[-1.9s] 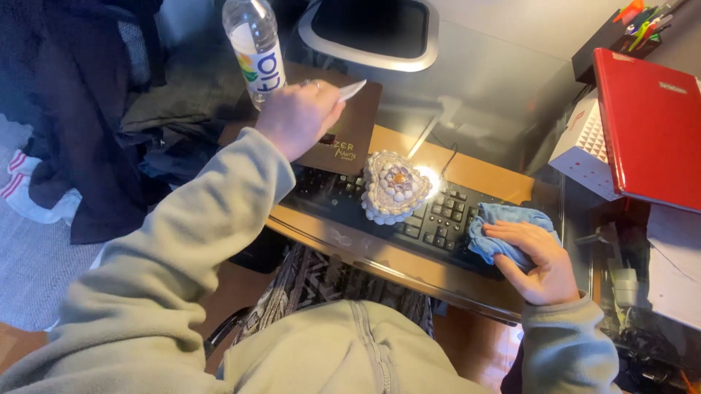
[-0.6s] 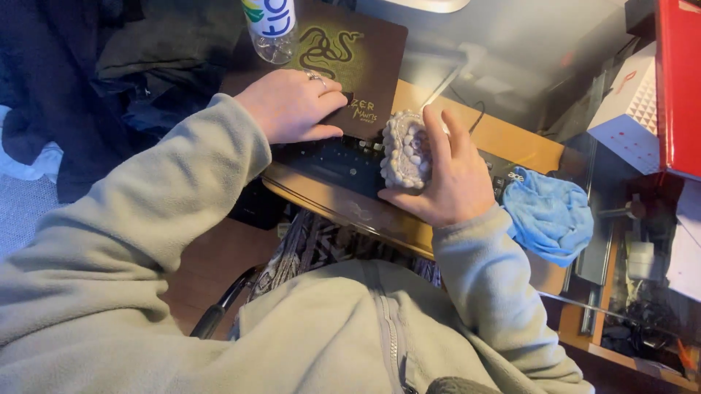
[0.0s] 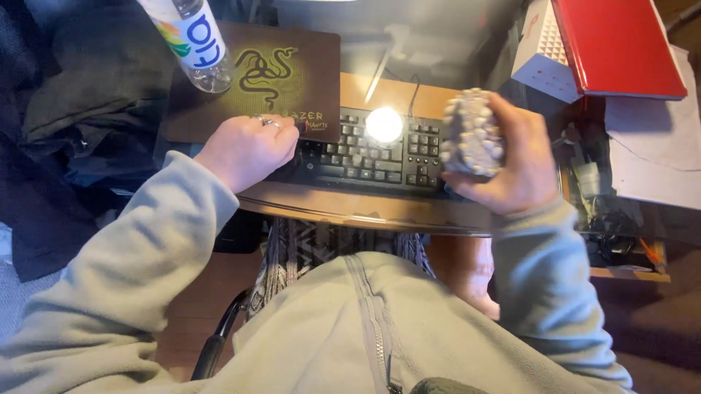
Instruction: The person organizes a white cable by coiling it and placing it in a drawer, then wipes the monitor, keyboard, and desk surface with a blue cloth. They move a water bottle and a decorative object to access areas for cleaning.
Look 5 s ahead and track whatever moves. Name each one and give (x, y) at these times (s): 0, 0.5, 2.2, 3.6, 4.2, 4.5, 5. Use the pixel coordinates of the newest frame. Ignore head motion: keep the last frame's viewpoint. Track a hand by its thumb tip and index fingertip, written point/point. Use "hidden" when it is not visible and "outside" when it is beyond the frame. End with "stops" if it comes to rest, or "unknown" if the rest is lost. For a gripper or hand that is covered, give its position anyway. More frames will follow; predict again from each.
small black gadget: (299, 128) (345, 165) hidden outside stops
heart-shaped seashell box: (473, 135) (588, 181) (574, 163) stops
blue cleaning cloth: (491, 162) (491, 162) (491, 162) (491, 162) (461, 177) (446, 107) (289, 38)
water bottle with yellow cap: (191, 35) (191, 35) (191, 35) (171, 271) (52, 340) (101, 307) (108, 294)
Razer mouse pad with green logo: (257, 84) (257, 84) (257, 84) (259, 141) (95, 249) (140, 279) (136, 269)
left hand: (292, 135)/(280, 139) (323, 176)/(308, 178) (382, 50)/(383, 60) (195, 293)/(194, 246) (108, 323)/(30, 308) (144, 298)/(87, 287) (145, 282)/(105, 283)
right hand: (445, 182)/(483, 96) (558, 209)/(611, 157) unknown

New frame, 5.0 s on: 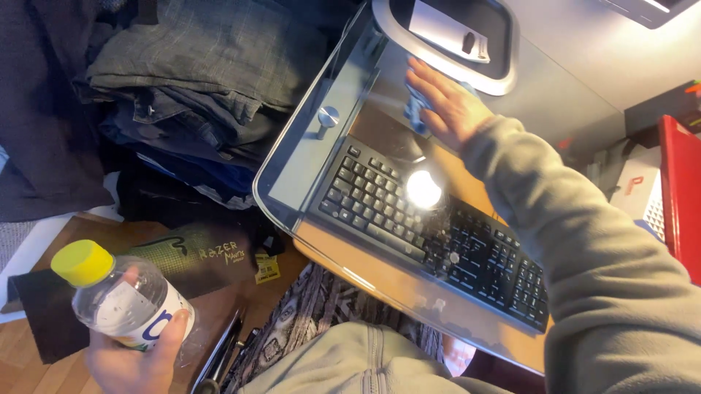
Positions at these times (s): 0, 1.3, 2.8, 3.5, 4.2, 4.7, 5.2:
blue cleaning cloth: (425, 105) (497, 183) (330, 111) (505, 302) (334, 222) (283, 202) (551, 323)
water bottle with yellow cap: (134, 310) (197, 306) (210, 295) (209, 309) (210, 316) (198, 307) (207, 308)
Razer mouse pad with green logo: (153, 268) (184, 289) (195, 275) (179, 290) (190, 294) (170, 292) (181, 288)
left hand: (180, 308)/(130, 291) (227, 307)/(197, 274) (243, 317)/(207, 279) (247, 322)/(211, 287) (249, 326)/(213, 289) (235, 317)/(201, 295) (241, 310)/(209, 278)
right hand: (427, 113)/(408, 77) (489, 196)/(487, 160) (307, 125)/(299, 82) (480, 331)/(476, 280) (321, 256)/(292, 212) (283, 231)/(226, 206) (572, 341)/(565, 287)

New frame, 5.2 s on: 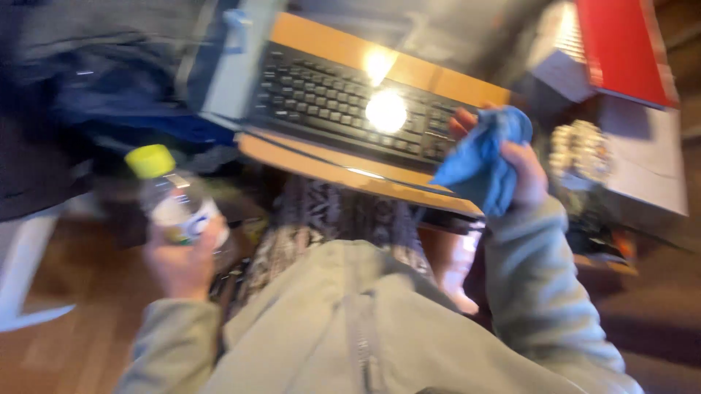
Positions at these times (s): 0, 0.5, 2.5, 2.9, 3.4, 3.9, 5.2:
blue cleaning cloth: (487, 156) (489, 129) outside outside (252, 101) (512, 195) (354, 1)
water bottle with yellow cap: (181, 212) (185, 218) (184, 211) (200, 206) (194, 201) (207, 206) (184, 222)
Razer mouse pad with green logo: (153, 202) (164, 207) (171, 202) (188, 201) (176, 198) (191, 206) (170, 199)
left hand: (216, 216)/(179, 194) (216, 225)/(177, 202) (220, 221)/(174, 198) (231, 224)/(193, 204) (229, 218)/(182, 196) (240, 223)/(204, 206) (215, 229)/(182, 216)
right hand: (492, 148)/(482, 112) (446, 138)/(474, 103) outside (202, 12)/outside (248, 148)/(209, 119) (501, 228)/(488, 204) (342, 5)/outside

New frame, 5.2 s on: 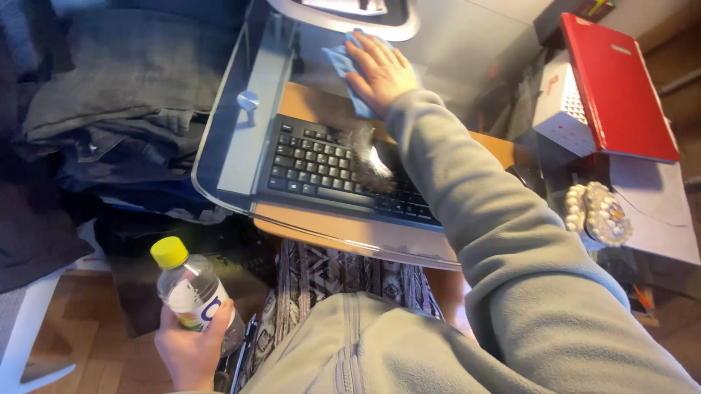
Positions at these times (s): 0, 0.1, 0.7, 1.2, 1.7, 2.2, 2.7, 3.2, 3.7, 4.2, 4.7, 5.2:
blue cleaning cloth: (359, 71) (394, 76) (500, 178) (304, 93) (307, 175) (451, 218) (454, 218) (454, 218) (457, 219) (471, 197) (321, 68) (272, 191)
water bottle with yellow cap: (195, 297) (198, 296) (201, 299) (143, 314) outside outside (418, 68) (379, 104) (311, 165) outside outside hidden
Razer mouse pad with green logo: (181, 274) (184, 271) (187, 277) (157, 275) (2, 85) (422, 14) (368, 101) (343, 94) (316, 129) outside (104, 307) (174, 98)
left hand: (226, 302)/(193, 289) (228, 301)/(194, 285) (234, 300)/(196, 275) (179, 301)/(139, 289) outside outside (336, 52)/(309, 55) (309, 65)/(280, 77) (255, 131)/(241, 134) outside (29, 391)/(18, 368) outside
right hand: (348, 76)/(346, 44) (382, 75)/(385, 46) (479, 169)/(504, 150) (262, 104)/(278, 69) (276, 206)/(263, 167) (431, 233)/(427, 196) (433, 233)/(430, 196) (432, 233)/(432, 196) (430, 238)/(432, 198) (452, 210)/(463, 168) (273, 76)/(307, 38) (260, 220)/(226, 188)

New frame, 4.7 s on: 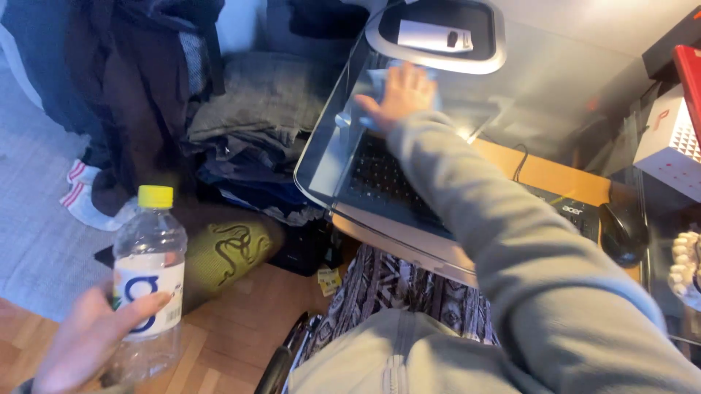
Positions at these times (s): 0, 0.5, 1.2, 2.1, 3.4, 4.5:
blue cleaning cloth: (401, 92) (340, 187) (491, 246) (578, 245) (532, 228) (583, 250)
water bottle with yellow cap: (148, 287) (193, 50) (375, 101) (329, 127) (327, 118) (327, 118)
Razer mouse pad with green logo: (214, 254) (274, 95) (416, 103) (387, 101) stops
red hardcover notebook: (691, 93) (691, 93) (691, 93) (691, 93) (691, 93) outside
left hand: (164, 295)/(159, 281) (193, 124)/(206, 57) (394, 84)/(376, 90) (340, 139)/(344, 120) (328, 167)/(327, 163) outside
right hand: (360, 97)/(393, 68) (332, 210)/(310, 181) (488, 263)/(475, 231) (575, 249)/(576, 217) (572, 248)/(565, 226) (667, 285)/outside

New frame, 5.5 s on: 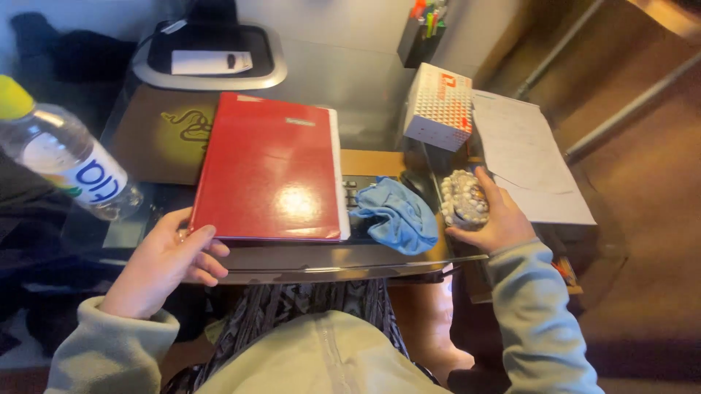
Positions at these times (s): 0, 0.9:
heart-shaped seashell box: (463, 200) (174, 89)
red hardcover notebook: (273, 167) (228, 193)
left hand: (210, 225)/(210, 213) (192, 216)/(206, 210)
right hand: (450, 231)/(478, 171) (178, 144)/(166, 54)

